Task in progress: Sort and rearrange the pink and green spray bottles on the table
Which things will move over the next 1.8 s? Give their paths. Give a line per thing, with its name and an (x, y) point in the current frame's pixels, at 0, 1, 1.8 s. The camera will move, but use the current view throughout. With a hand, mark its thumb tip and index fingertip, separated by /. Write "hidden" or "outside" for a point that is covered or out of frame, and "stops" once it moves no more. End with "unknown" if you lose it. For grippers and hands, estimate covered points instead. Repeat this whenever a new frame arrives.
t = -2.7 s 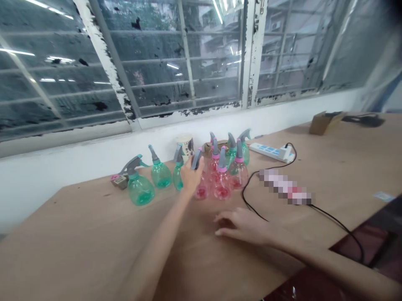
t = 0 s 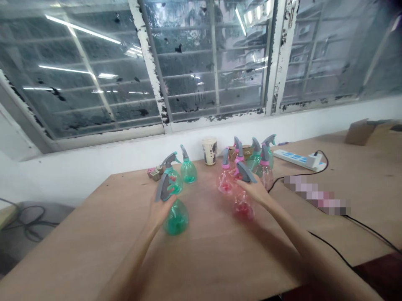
right hand: (237, 181)/(233, 173) (241, 175)/(244, 180) (240, 178)/(241, 174)

